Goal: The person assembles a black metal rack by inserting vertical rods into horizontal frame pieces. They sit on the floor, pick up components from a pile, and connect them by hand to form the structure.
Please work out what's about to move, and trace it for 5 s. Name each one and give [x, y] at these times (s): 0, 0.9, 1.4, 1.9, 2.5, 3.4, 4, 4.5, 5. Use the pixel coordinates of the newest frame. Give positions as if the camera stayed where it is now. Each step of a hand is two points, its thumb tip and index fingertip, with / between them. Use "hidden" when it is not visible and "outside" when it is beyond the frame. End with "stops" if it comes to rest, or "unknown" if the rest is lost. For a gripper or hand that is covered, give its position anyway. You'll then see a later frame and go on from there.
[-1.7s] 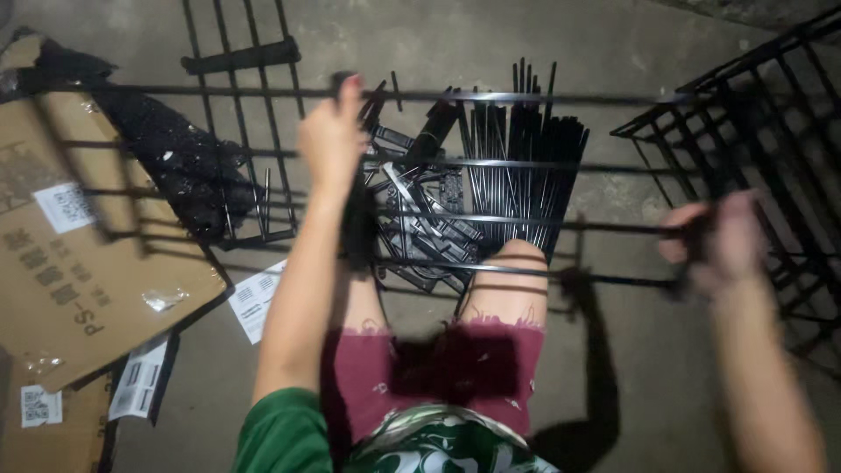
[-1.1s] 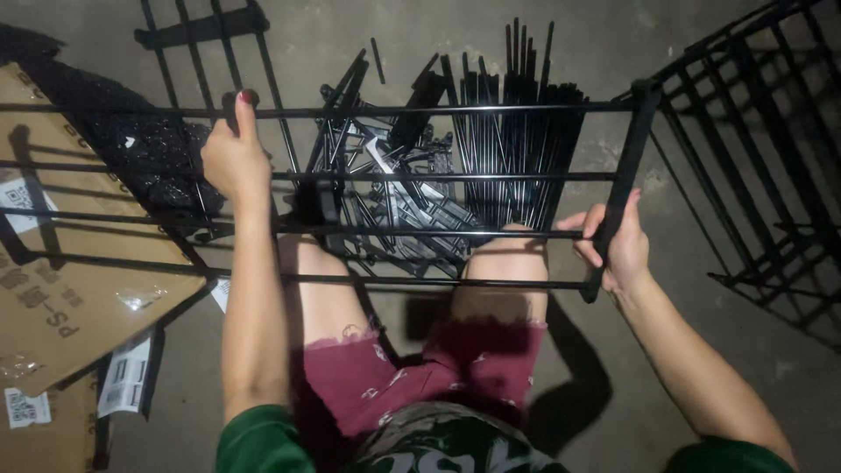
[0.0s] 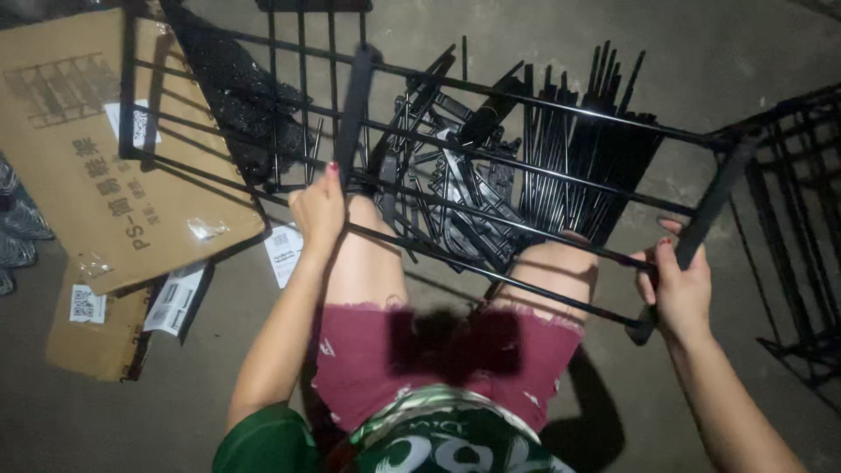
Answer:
black four-rod shelf panel: [352, 121] [285, 134] [299, 163] [304, 140] [324, 120] [302, 137] [312, 126] [351, 116] [317, 143]
left hand: [331, 166]/[335, 184] [286, 182]/[292, 193] [251, 101]/[262, 111] [250, 34]/[291, 67] [259, 42]/[274, 60] [500, 270]/[466, 250] [544, 223]/[519, 204] [576, 224]/[576, 215] [597, 314]/[562, 285]
right hand: [662, 241]/[660, 227] [715, 157]/[640, 156] [659, 188]/[638, 234] [689, 264]/[602, 256] [728, 252]/[642, 286] [712, 331]/[647, 356] [727, 213]/[656, 221] [796, 210]/[663, 231] [737, 281]/[655, 297]

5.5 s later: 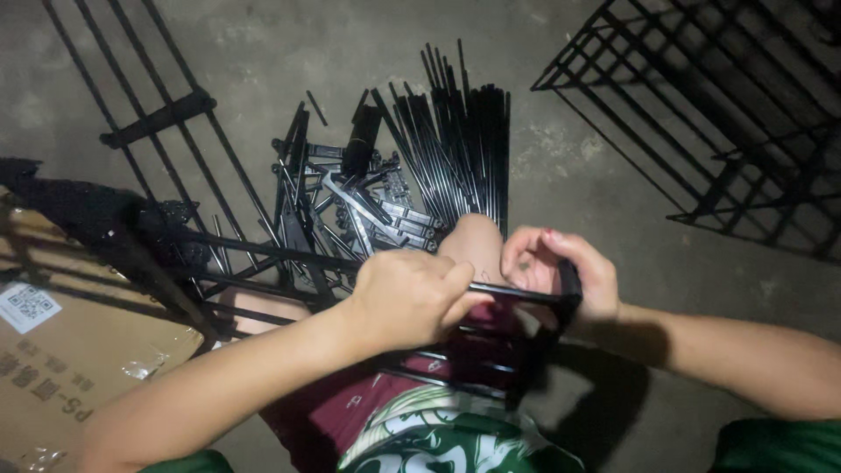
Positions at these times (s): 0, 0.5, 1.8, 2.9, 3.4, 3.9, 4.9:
black four-rod shelf panel: [164, 269] [183, 294] [244, 262] [206, 243] [216, 246] [229, 256] [245, 261]
left hand: [487, 302]/[448, 292] [478, 291]/[440, 282] [446, 275]/[426, 274] [435, 252]/[413, 253] [433, 288]/[419, 263] [449, 337]/[430, 330] [408, 292]/[397, 287]
right hand: [553, 232]/[512, 266] [533, 208]/[510, 252] [541, 219]/[488, 256] [527, 189]/[495, 227] [531, 202]/[482, 257] [522, 279]/[485, 299] [527, 252]/[519, 255]

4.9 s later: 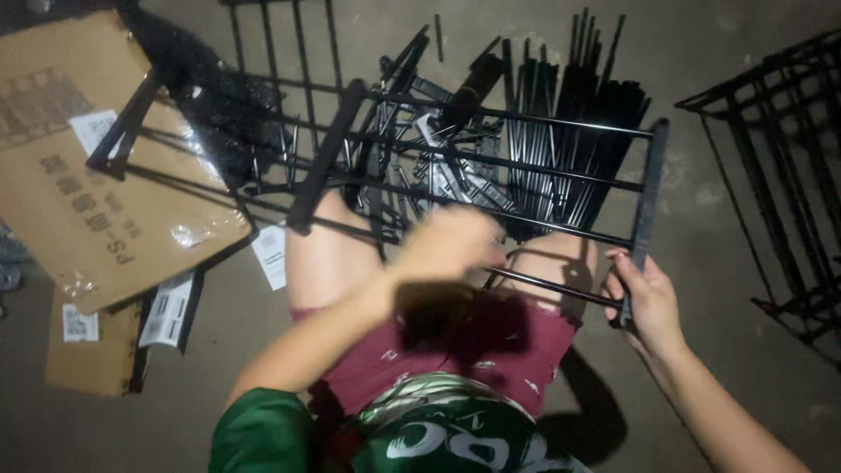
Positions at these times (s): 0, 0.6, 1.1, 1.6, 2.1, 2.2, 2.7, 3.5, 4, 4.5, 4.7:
black four-rod shelf panel: [328, 158] [333, 118] [330, 73] [309, 74] [283, 70] [273, 67] [330, 64] [316, 78] [334, 102] [318, 85] [311, 76]
left hand: [484, 253]/[473, 243] [266, 138]/[259, 144] [309, 105]/[331, 119] [293, 109]/[319, 135] [280, 113]/[308, 137] [283, 112]/[312, 139] [313, 108]/[342, 132] [312, 117]/[325, 126] [301, 30]/[343, 60] [279, 48]/[325, 69] [280, 41]/[329, 67]
right hand: [621, 260]/[608, 259] [641, 262]/[626, 267] [629, 317]/[602, 339] [620, 360]/[601, 351] [622, 341]/[609, 327] [639, 336]/[652, 301] [685, 299]/[656, 327] [724, 284]/[718, 252] [831, 339]/[761, 372] [840, 353]/[775, 354] [821, 351]/[771, 352]

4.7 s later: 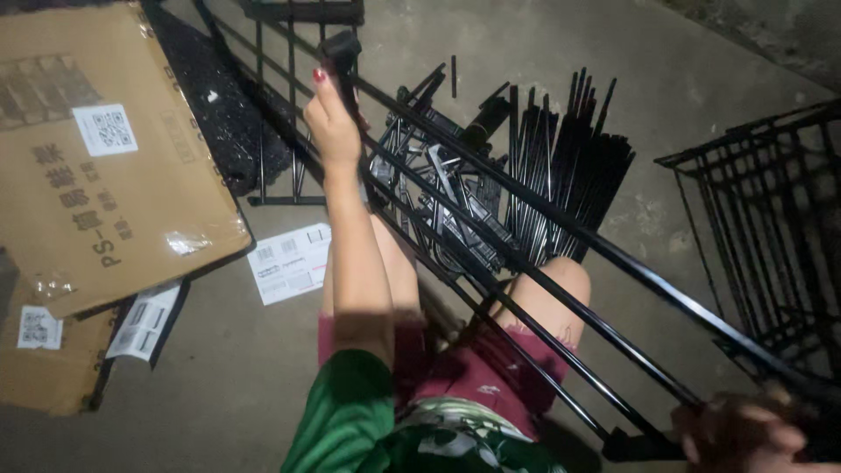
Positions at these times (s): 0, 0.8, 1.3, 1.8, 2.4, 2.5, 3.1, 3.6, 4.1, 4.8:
black four-rod shelf panel: [350, 112] [382, 175] [427, 213] [545, 80] outside outside outside [292, 26] [325, 72] [347, 90]
black plastic connector bar: hidden hidden hidden hidden hidden hidden [378, 214] [378, 214] [378, 214] [400, 172]
left hand: [320, 76]/[360, 103] [346, 77]/[377, 110] [389, 66]/[390, 82] [413, 153]/[418, 155] [384, 139]/[388, 118] [336, 116]/[337, 102] [199, 96]/[186, 92] [268, 127]/[251, 107] [337, 197]/[342, 173] [387, 199]/[376, 184]
right hand: [805, 412]/[759, 410] [798, 385]/[743, 391] [632, 325]/[622, 323] [644, 296]/[638, 302] [485, 248]/[476, 236] [512, 285]/[508, 271] [649, 346]/[680, 328] [504, 241]/[514, 219] [451, 227]/[464, 222] [553, 202]/[569, 196]

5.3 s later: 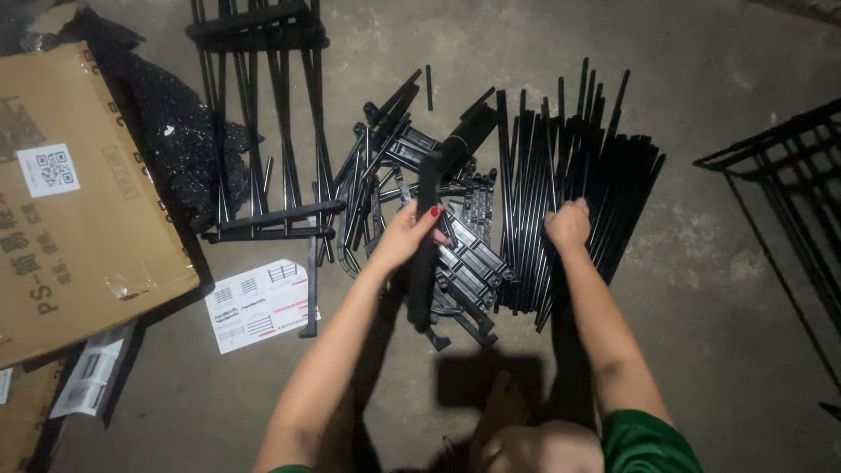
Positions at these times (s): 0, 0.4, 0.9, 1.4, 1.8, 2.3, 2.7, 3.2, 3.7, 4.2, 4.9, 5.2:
black plastic connector bar: [424, 243] [388, 247] [316, 235] [300, 240] [303, 255] [297, 259] [294, 260] [286, 259] [287, 255] [280, 256] stops
black metal rod: hidden [552, 247] [477, 257] [458, 257] [458, 264] [462, 260] [456, 250] [459, 254] [458, 259] [452, 259] [455, 265] [459, 277]
left hand: [432, 211]/[436, 211] [405, 194]/[420, 192] [356, 175]/[367, 197] [338, 193]/[341, 212] [333, 221]/[326, 232] [322, 201]/[335, 226] [329, 195]/[341, 215] [324, 194]/[334, 218] [329, 197]/[339, 214] [324, 200]/[327, 217] [327, 207]/[328, 220] [330, 213]/[330, 223]
right hand: [550, 213]/[564, 211] [545, 236]/[545, 220] [507, 281]/[496, 255] [490, 288]/[475, 261] [484, 288]/[467, 265] [490, 282]/[475, 260] [489, 281]/[471, 258] [492, 281]/[476, 260] [492, 282]/[474, 261] [488, 293]/[466, 265] [479, 293]/[467, 271] [481, 294]/[468, 282]

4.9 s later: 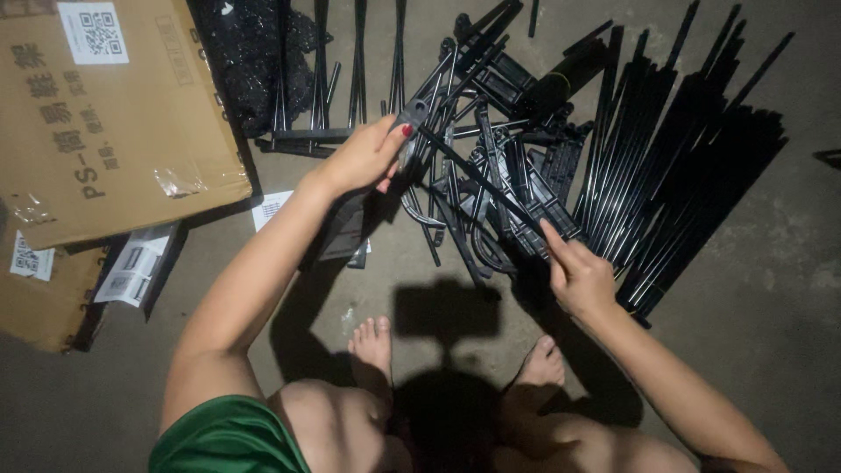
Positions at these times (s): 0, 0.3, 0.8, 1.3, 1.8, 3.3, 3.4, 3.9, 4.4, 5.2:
black plastic connector bar: [371, 181] [373, 183] [372, 182] [415, 155] [349, 125] [373, 78] [375, 78] [389, 88] [387, 92] [383, 106]
black metal rod: [528, 221] [526, 233] [530, 209] [579, 164] outside outside outside outside [652, 83] [592, 134]
black metal rod: hidden hidden hidden hidden hidden [590, 142] [592, 145] [604, 169] [594, 191] [555, 197]
left hand: [408, 129]/[402, 145] [410, 137]/[405, 149] [406, 130]/[404, 140] [413, 152]/[423, 164] [334, 106]/[361, 128] [354, 45]/[390, 85] [359, 49]/[393, 91] [376, 59]/[406, 101] [382, 70]/[400, 112] [385, 86]/[391, 124]
right hand: [549, 255]/[541, 230] [549, 257]/[535, 241] [558, 235]/[545, 215] [611, 183]/[611, 183] [605, 212]/[614, 215] [645, 191]/[617, 141] [642, 188]/[616, 143] [648, 216]/[633, 174] [646, 233]/[621, 194] [594, 224]/[585, 206]

